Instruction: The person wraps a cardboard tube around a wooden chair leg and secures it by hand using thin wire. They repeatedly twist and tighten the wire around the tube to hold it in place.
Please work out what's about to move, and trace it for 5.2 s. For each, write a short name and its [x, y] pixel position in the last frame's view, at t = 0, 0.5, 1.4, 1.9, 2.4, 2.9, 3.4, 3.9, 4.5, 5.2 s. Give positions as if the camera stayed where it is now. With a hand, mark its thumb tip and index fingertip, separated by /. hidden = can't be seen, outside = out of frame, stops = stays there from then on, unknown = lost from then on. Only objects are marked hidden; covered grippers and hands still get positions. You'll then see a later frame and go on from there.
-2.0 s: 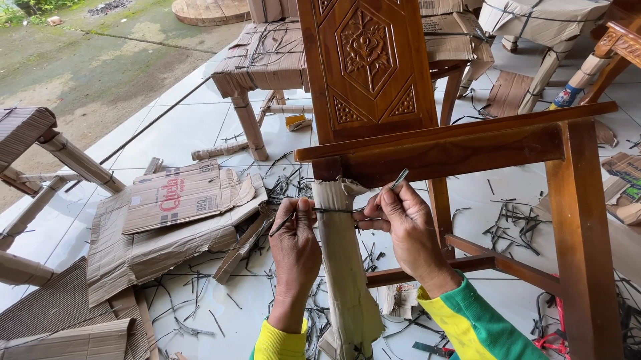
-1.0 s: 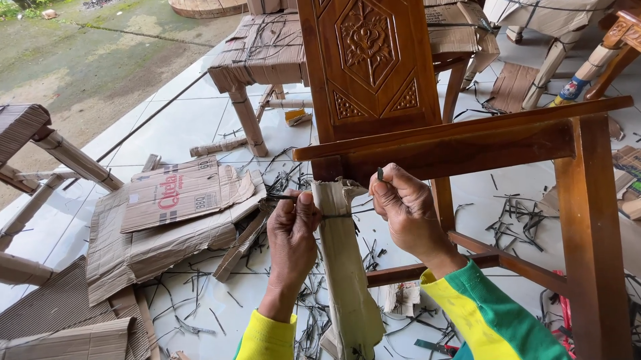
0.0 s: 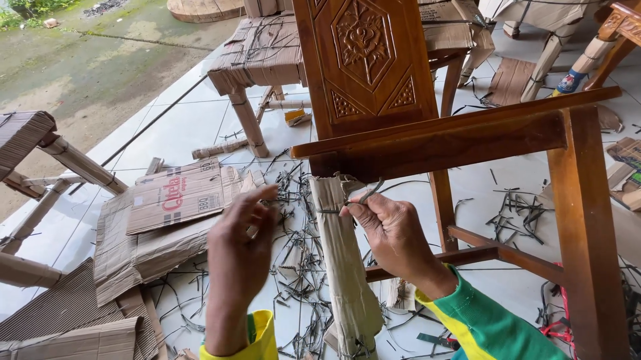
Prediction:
thin black tie strip: [342, 210] [348, 198] [358, 208] [346, 207] [343, 204] [337, 204] [338, 211] [340, 210] [340, 212] [343, 208]
left hand: [274, 212]/[276, 188] [343, 205]/[349, 211] [343, 218]/[353, 209] [343, 205]/[347, 210] [340, 205]/[336, 204] [339, 222]/[316, 185] [330, 212]/[330, 214] [339, 221]/[340, 208] [317, 224]/[320, 223] [319, 211]/[330, 231]
right hand: [351, 209]/[346, 204] [370, 196]/[358, 187] [372, 203]/[367, 204] [356, 215]/[353, 204] [355, 215]/[350, 198] [348, 213]/[340, 200] [347, 214]/[344, 209] [349, 211]/[346, 212] [366, 204]/[378, 212] [394, 184]/[377, 195]

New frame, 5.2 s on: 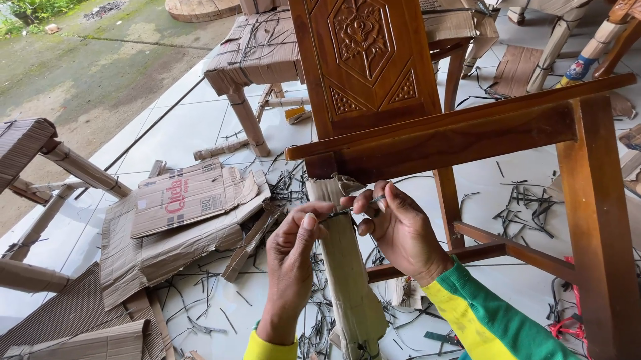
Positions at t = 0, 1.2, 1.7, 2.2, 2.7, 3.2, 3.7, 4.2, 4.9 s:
left hand: [312, 217]/[324, 237] [291, 232]/[297, 251] [322, 276]/[323, 280] [303, 295]/[304, 293] [274, 305]/[278, 307] [243, 297]/[251, 303] [237, 286]/[244, 293] [245, 276]/[249, 284] outside/[462, 338]
right hand: [391, 186]/[374, 197] [384, 232]/[389, 253] [396, 286]/[395, 298] [414, 305]/[411, 317] [398, 318]/[394, 329] [363, 338]/[363, 343] [317, 315]/[316, 299] [351, 324]/[346, 320] [463, 325]/[455, 313]

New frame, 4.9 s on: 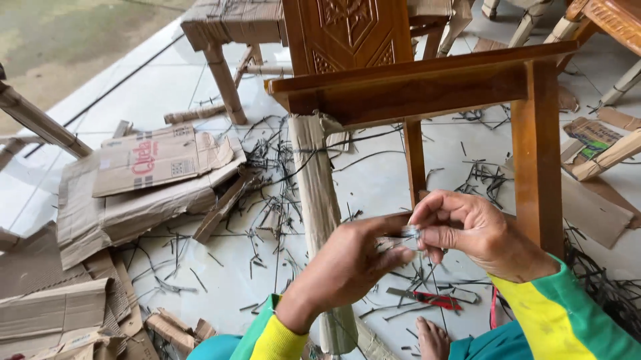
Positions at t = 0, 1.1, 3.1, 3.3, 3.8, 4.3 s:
thin black tie strip: [412, 235] [371, 226] [395, 182] [380, 216] [379, 209] [356, 216]
left hand: [415, 254]/[418, 235] [376, 208]/[377, 231] [406, 259]/[378, 208] [350, 226]/[358, 202] [319, 218]/[342, 228] [326, 205]/[344, 208]
right hand: [420, 234]/[414, 227] [417, 208]/[404, 180] [457, 169]/[446, 195] [415, 199]/[410, 230] [444, 191]/[439, 170] [378, 217]/[378, 234]

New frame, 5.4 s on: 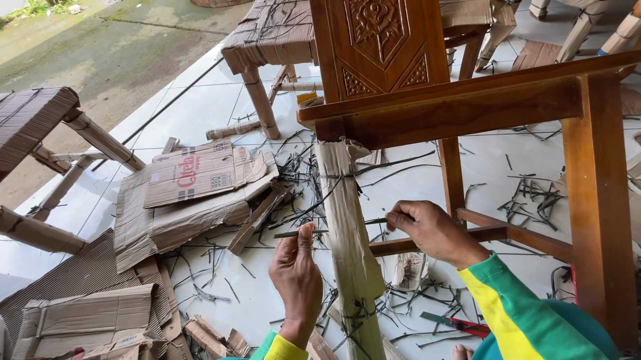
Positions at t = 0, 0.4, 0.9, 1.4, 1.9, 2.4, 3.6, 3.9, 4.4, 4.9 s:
thin black tie strip: [367, 223] [370, 228] [362, 236] [357, 230] [346, 240] [345, 245] [350, 231] [344, 232] [326, 259] [333, 233]
left hand: [308, 231]/[316, 225] [336, 230]/[335, 217] [357, 245]/[365, 227] [345, 237]/[356, 228] [349, 231]/[358, 236] [343, 243]/[352, 236] [340, 242]/[337, 228] [326, 237]/[325, 241] [320, 232]/[328, 240] [310, 216]/[324, 237]
right hand: [385, 215]/[388, 232] [383, 227]/[391, 246] [363, 246]/[363, 252] [401, 206]/[386, 198] [363, 228]/[365, 232] [362, 245]/[360, 246] [363, 226]/[366, 231] [369, 228]/[367, 233] [339, 229]/[334, 244] [346, 233]/[347, 244]

